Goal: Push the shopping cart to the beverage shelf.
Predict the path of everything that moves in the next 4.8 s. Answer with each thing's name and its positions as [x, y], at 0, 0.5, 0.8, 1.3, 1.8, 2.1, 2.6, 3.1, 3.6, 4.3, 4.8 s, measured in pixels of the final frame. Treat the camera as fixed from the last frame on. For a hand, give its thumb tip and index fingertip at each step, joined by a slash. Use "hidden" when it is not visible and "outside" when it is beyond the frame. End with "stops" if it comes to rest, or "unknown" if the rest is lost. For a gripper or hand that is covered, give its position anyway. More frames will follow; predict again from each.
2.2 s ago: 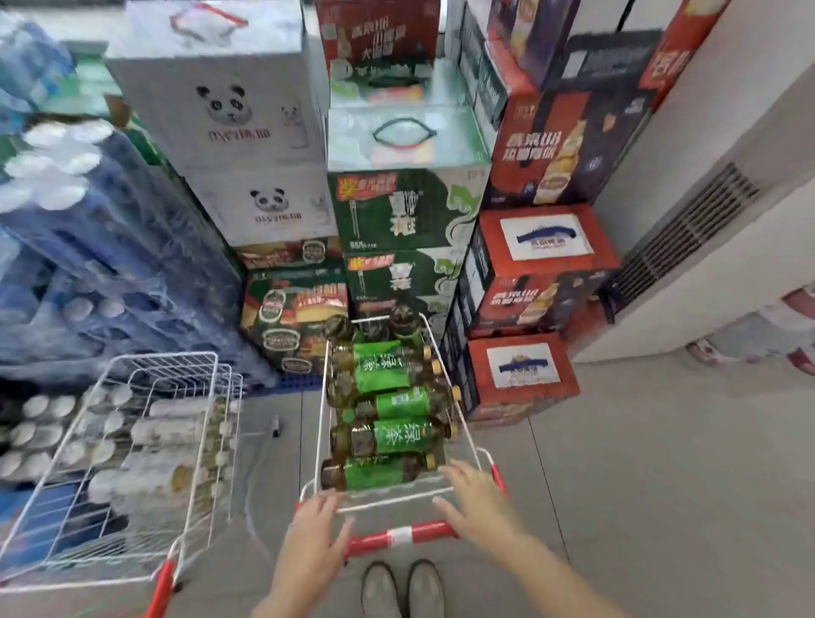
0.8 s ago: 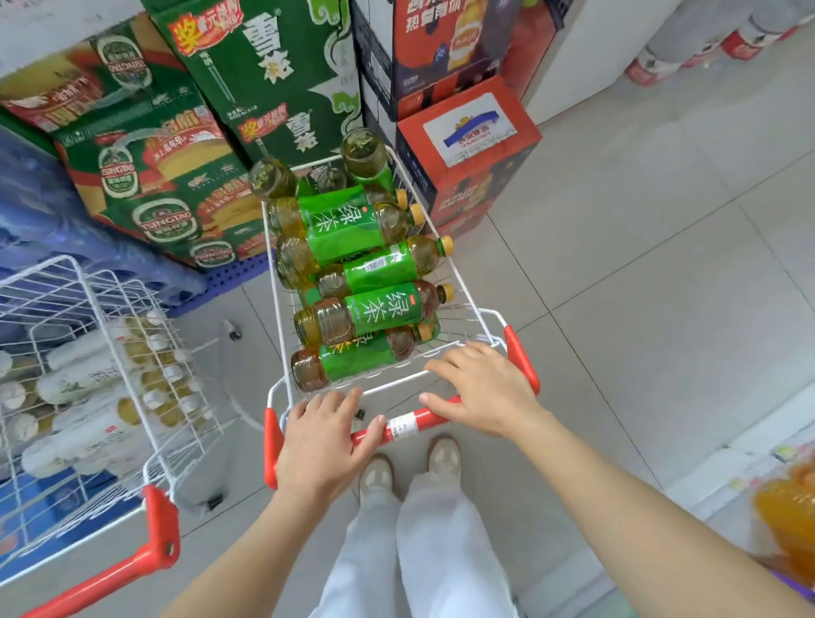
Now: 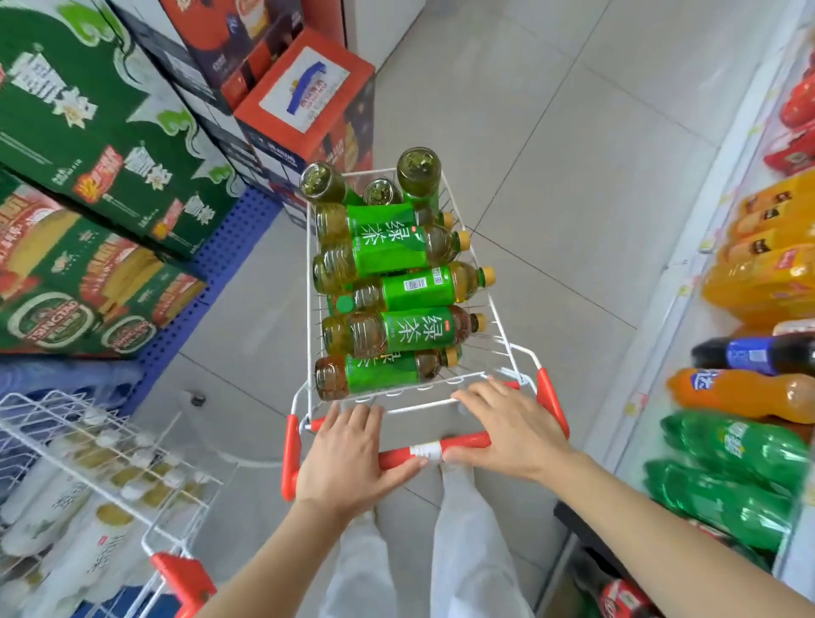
white shopping cart with red handle: [405, 325] [505, 285] [564, 226] [643, 123] [721, 33] outside outside outside outside outside outside
left hand: [425, 451]/[379, 427] [509, 397]/[465, 352] [551, 320]/[509, 288] [626, 181]/[581, 171] [712, 63]/[660, 72] [757, 4]/[700, 22] outside outside outside outside outside
right hand: [448, 448]/[453, 390] [526, 392]/[531, 359] [578, 316]/[570, 305] [646, 181]/[637, 200] [721, 73]/[708, 105] [774, 5]/[748, 50] outside outside outside outside outside

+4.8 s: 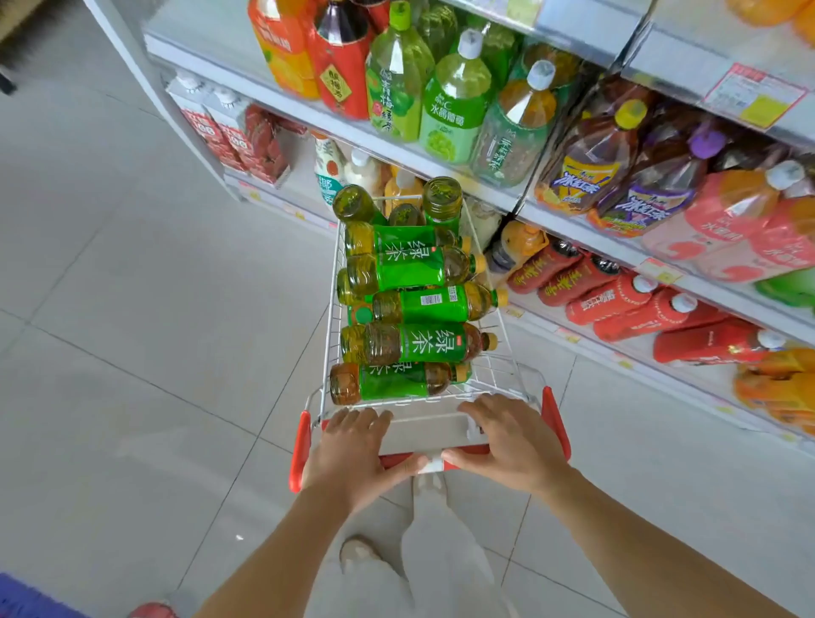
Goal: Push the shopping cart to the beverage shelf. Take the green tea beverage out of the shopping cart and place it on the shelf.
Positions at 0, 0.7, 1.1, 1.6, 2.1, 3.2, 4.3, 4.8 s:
white shopping cart with red handle: [418, 331] [381, 330] [373, 310] stops
green tea bottle with yellow cap: [411, 269] [411, 269] [411, 269] [399, 288] [378, 280] outside outside outside
green tea bottle with yellow cap: [436, 303] [436, 303] [436, 303] [407, 300] [389, 277] outside outside outside
left hand: [425, 456]/[391, 405] [327, 432]/[324, 398] [381, 256]/[387, 233] [403, 275]/[414, 241] [372, 260]/[385, 238] outside outside outside
right hand: [442, 446]/[459, 409] [352, 433]/[392, 401] [435, 295]/[475, 292] [416, 299]/[460, 302] [385, 258]/[437, 293] outside outside outside

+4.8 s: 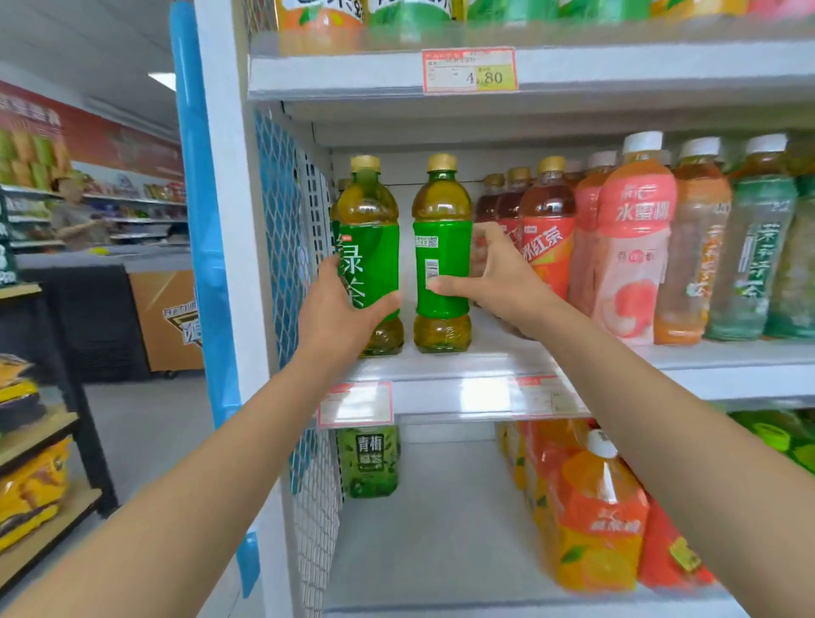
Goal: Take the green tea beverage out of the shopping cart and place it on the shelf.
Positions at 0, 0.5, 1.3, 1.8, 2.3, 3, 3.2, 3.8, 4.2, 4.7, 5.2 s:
green tea bottle with yellow cap: [367, 257] [356, 260] [357, 261] [437, 250] stops
green tea bottle with yellow cap: [442, 255] [416, 249] [396, 251] [393, 251] [393, 251] [387, 250] [388, 250] [388, 257] stops
left hand: [408, 290]/[355, 256] [381, 301]/[331, 271] [383, 303]/[335, 278] [403, 328]/[388, 305] [393, 337]/[382, 329] [394, 341]/[383, 333] [396, 342]/[385, 336] [479, 362]/[481, 348] outside outside outside
right hand: [428, 285]/[456, 235] [412, 271]/[432, 241] [385, 224]/[408, 216] [409, 254]/[431, 232] [412, 203]/[449, 178] [398, 235]/[400, 193] [400, 238]/[404, 194] [497, 248]/[487, 225] outside outside outside

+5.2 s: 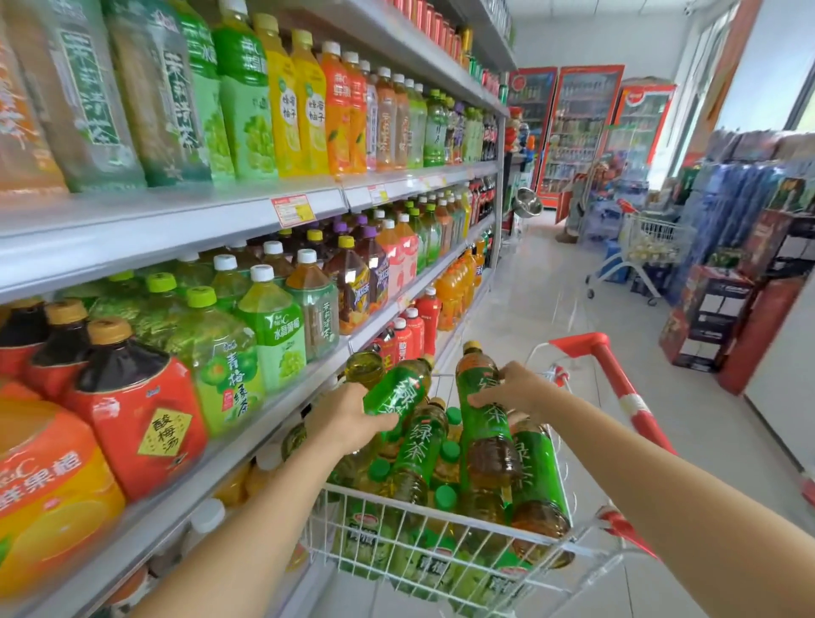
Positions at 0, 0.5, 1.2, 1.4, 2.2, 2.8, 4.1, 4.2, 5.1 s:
green tea bottle with yellow cap: [392, 398] outside hidden hidden hidden hidden hidden hidden hidden
darker green tea bottle with yellow cap: [484, 414] [163, 210] hidden hidden hidden hidden hidden hidden hidden
green tea bottle with yellow cap: [301, 443] [301, 443] hidden hidden hidden hidden [299, 421] [281, 414] outside
green tea bottle with yellow cap: [419, 449] [419, 449] hidden hidden hidden hidden [412, 414] [408, 408] [159, 344]
left hand: [399, 411]/[362, 389] [20, 296]/outside unknown
right hand: [466, 398]/[496, 379] [221, 204]/[282, 133] unknown

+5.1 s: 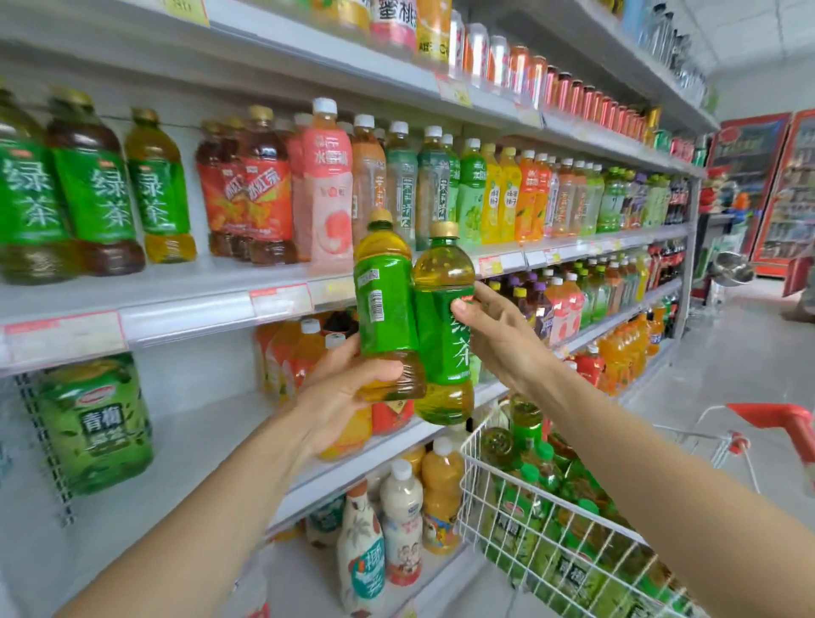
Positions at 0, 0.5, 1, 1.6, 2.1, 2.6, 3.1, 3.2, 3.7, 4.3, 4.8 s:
green tea bottle with yellow cap: [386, 306] [56, 179] outside [41, 141] [95, 159] [76, 179] [13, 177] [9, 177] [22, 170] stops
green tea bottle with yellow cap: [444, 325] [237, 211] [181, 159] [177, 188] stops
green tea bottle with yellow cap: [526, 420] [526, 420] [526, 420] [526, 420] [526, 420] [526, 420] [526, 420] [526, 420] [526, 420] [526, 420] [544, 374]
left hand: [403, 378]/[403, 339] [179, 268]/[141, 226] [80, 232]/[38, 196] [97, 215]/[35, 179] [132, 233]/[78, 200] [108, 309]/[83, 288] [105, 314]/[65, 284] [105, 313]/[63, 285] [271, 336]/[272, 308] [519, 483]/[513, 452] [516, 443]/[515, 451]
right hand: [444, 310]/[440, 290] [238, 190]/[249, 185] [166, 141]/[203, 131] [171, 215]/[197, 168] [87, 147]/[73, 131] [44, 179]/[95, 153] outside/[59, 209] outside/[47, 217] [278, 234]/[275, 230] [521, 412]/[533, 376] [549, 354]/[568, 341]

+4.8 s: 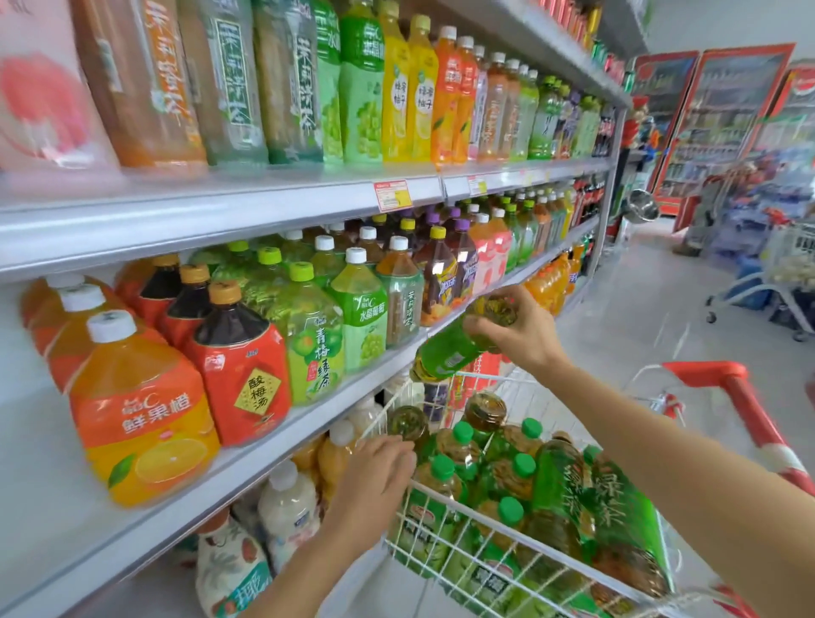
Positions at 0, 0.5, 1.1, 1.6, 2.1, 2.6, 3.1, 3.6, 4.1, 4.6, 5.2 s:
green tea bottle with yellow cap: [461, 342] [439, 387] [416, 431] [196, 463] hidden hidden hidden hidden outside outside hidden
darker green tea bottle with yellow cap: [624, 522] [624, 522] [624, 518] [466, 367] outside outside outside outside outside outside hidden
left hand: [422, 446]/[423, 447] [439, 351]/[435, 368] [439, 400]/[423, 382] [303, 397]/[292, 363] unknown
right hand: [466, 318]/[491, 299] [501, 397]/[507, 378] [577, 473]/[611, 449] [444, 355]/[467, 265] unknown

